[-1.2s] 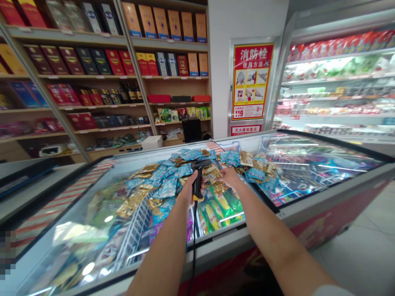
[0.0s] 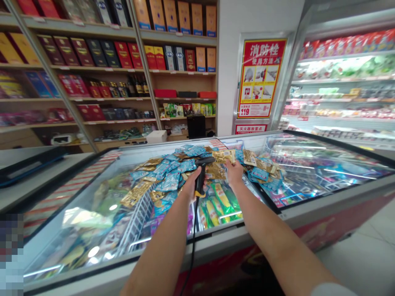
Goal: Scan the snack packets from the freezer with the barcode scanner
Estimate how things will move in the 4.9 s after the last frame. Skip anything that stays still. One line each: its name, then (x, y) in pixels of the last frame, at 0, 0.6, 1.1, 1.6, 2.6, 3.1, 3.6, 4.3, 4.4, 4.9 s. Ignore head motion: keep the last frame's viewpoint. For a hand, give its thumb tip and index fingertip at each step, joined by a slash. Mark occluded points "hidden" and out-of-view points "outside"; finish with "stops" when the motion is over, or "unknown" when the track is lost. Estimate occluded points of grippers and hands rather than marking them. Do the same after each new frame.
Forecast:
gold snack packet: (225, 156) (219, 158) (217, 157) (217, 157) (229, 157) (254, 158) stops
gold snack packet: hidden hidden hidden hidden hidden (217, 175) (217, 175) (217, 172) (218, 172) (223, 166)
right hand: (227, 159)/(228, 159) (225, 166)/(225, 163) (225, 167)/(224, 163) (226, 165)/(224, 163) (234, 163)/(232, 162) (250, 163)/(249, 163) (245, 160)/(242, 163) (218, 181)/(220, 171) (219, 177)/(221, 169) (227, 162)/(230, 161)

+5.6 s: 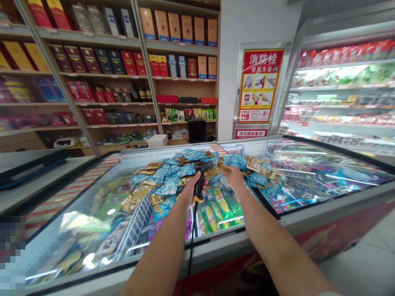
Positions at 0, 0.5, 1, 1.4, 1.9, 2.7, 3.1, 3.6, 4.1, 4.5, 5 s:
gold snack packet: (221, 167) (232, 163) (227, 164) (222, 166) (222, 166) (224, 164) (228, 162) (248, 161) stops
left hand: (201, 173)/(206, 175) (200, 173)/(206, 174) (199, 172)/(206, 175) (201, 173)/(206, 176) (202, 174)/(207, 176) (205, 176)/(208, 184) (202, 174)/(207, 177) stops
right hand: (224, 172)/(225, 168) (227, 165)/(230, 164) (230, 166)/(229, 166) (229, 173)/(227, 168) (230, 170)/(228, 171) (230, 170)/(228, 170) (233, 168)/(231, 168) (241, 164)/(240, 165) unknown

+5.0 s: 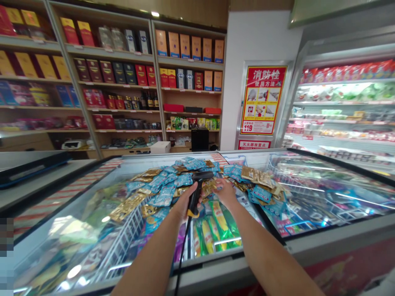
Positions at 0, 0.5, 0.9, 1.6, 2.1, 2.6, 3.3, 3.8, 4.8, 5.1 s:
gold snack packet: (213, 185) (220, 187) (219, 177) (221, 180) (223, 178) (228, 177) (227, 177) (233, 176) (247, 173) (250, 174)
left hand: (197, 184)/(203, 187) (196, 183)/(203, 186) (196, 183)/(203, 186) (196, 184)/(203, 186) (198, 185)/(204, 186) (199, 185)/(205, 188) (201, 187)/(205, 195) (199, 185)/(205, 188) (194, 183)/(202, 186) (191, 181)/(200, 183)
right hand: (213, 190)/(215, 182) (231, 175)/(232, 173) (223, 181)/(224, 170) (227, 187)/(224, 180) (225, 184)/(229, 176) (231, 183)/(230, 179) (231, 184)/(229, 182) unknown

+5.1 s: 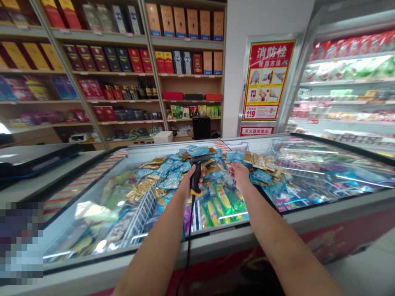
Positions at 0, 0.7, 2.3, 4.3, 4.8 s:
black and yellow barcode scanner: (196, 173) (187, 169) (191, 172) (197, 174) (197, 174)
blue snack packet: (215, 176) (203, 186) (219, 172) hidden hidden
left hand: (195, 166)/(203, 167) (186, 164)/(194, 165) (190, 165)/(198, 166) (197, 167)/(204, 172) (197, 167)/(204, 172)
right hand: (231, 163)/(231, 167) (201, 193)/(207, 183) (226, 163)/(223, 160) unknown

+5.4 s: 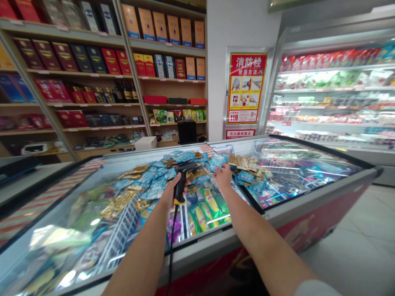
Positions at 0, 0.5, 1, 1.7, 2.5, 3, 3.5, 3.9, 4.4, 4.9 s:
black and yellow barcode scanner: (181, 180) (181, 180) (180, 180) (175, 180) (163, 176) (148, 178) (120, 188) (125, 195) (170, 175) (188, 178)
blue snack packet: (217, 162) (230, 161) stops
blue snack packet: hidden hidden hidden hidden (186, 164) (186, 171) (151, 236) (161, 228) (203, 166) (209, 164)
left hand: (181, 174)/(188, 176) (181, 174)/(188, 176) (180, 174)/(187, 176) (174, 173)/(182, 174) (159, 172)/(169, 170) (144, 172)/(156, 172) (111, 183)/(132, 182) (118, 189)/(134, 189) (169, 169)/(177, 171) (187, 173)/(192, 176)
right hand: (217, 166)/(220, 164) (230, 162)/(233, 159) (227, 160)/(238, 159) (198, 163)/(199, 159) (185, 160)/(192, 158) (184, 172)/(181, 168) (142, 259)/(150, 220) (163, 241)/(164, 216) (206, 170)/(210, 166) (206, 170)/(211, 168)

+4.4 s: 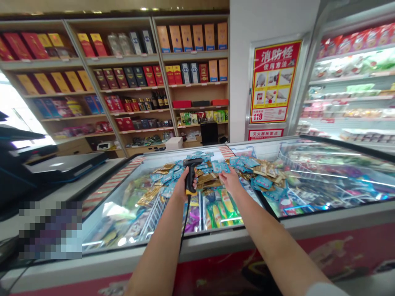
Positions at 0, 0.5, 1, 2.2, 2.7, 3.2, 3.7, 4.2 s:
black and yellow barcode scanner: (191, 173) (206, 177) stops
blue snack packet: (220, 167) (226, 165) (226, 165) hidden (223, 167) (224, 166) (238, 163) (242, 161)
left hand: (189, 168)/(196, 170) (205, 173)/(209, 176) stops

